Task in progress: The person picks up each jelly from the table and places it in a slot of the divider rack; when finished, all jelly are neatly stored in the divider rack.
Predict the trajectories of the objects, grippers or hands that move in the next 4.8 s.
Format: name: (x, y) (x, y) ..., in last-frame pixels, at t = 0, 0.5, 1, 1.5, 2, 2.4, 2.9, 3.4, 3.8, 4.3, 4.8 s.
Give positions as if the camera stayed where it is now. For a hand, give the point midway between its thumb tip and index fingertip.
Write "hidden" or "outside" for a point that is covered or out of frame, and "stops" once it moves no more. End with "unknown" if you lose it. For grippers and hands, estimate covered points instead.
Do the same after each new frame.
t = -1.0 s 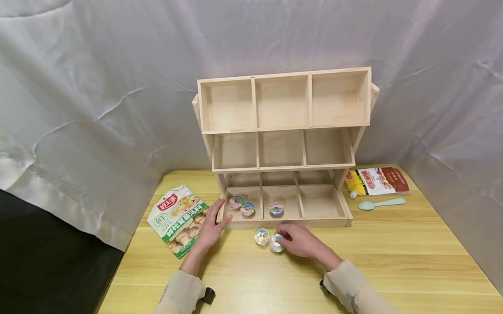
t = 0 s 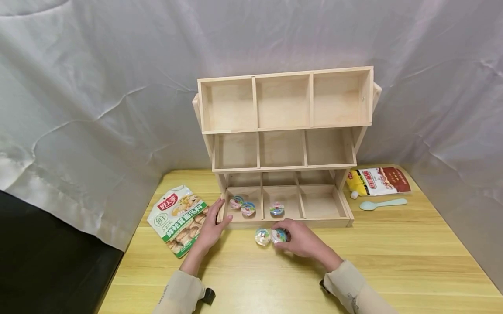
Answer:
purple jelly cup: (280, 236) (282, 228) (284, 223) (288, 209) (287, 209) (289, 212) (290, 212) (289, 211) (289, 206) (289, 201) (299, 192)
right hand: (274, 238) (278, 229) (279, 224) (283, 212) (283, 211) (282, 212) (283, 212) (283, 211) (284, 208) (286, 201) (294, 192)

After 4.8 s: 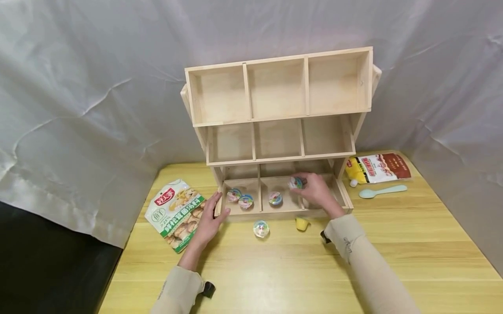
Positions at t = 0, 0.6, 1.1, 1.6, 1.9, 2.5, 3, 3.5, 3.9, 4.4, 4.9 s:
purple jelly cup: (297, 184) (291, 192) stops
right hand: (292, 184) (287, 191) (287, 192) (288, 189) (284, 193) (262, 228) stops

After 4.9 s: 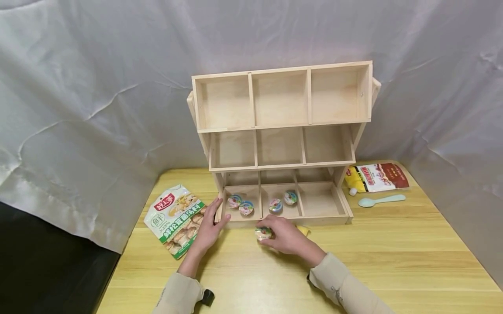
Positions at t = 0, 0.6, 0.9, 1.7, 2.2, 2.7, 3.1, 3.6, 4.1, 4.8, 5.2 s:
yellow jelly cup: (264, 234) (264, 234) (265, 234) (266, 235) (266, 235) (265, 230) (279, 209) (309, 187) (321, 188) (315, 197) (315, 197)
right hand: (259, 235) (259, 235) (260, 235) (261, 236) (261, 236) (261, 231) (277, 209) (307, 187) (316, 186) (311, 196) (310, 196)

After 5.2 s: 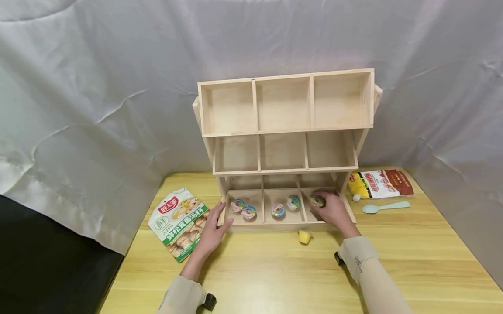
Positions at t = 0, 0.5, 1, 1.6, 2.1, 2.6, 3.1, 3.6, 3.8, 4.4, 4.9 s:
right hand: (313, 200) (312, 200) (313, 199) (313, 199) (313, 200) (314, 199) (314, 199) (314, 199) (314, 199) (316, 197) (317, 217)

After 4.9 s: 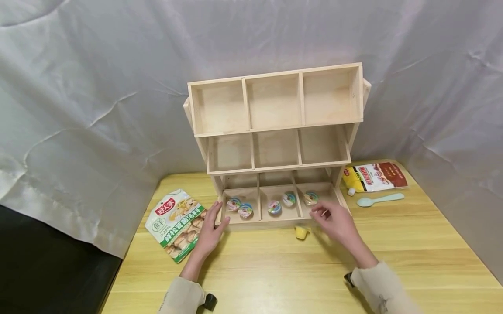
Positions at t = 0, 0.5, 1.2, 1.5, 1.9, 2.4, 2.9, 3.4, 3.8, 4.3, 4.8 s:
yellow jelly cup: (301, 233) (301, 232) (302, 234) (301, 231) (302, 225) (316, 207) (327, 199) (327, 199) (326, 202) stops
right hand: (312, 213) (301, 231) (297, 237) (294, 231) (294, 224) (310, 206) (320, 199) (323, 198) (321, 201) stops

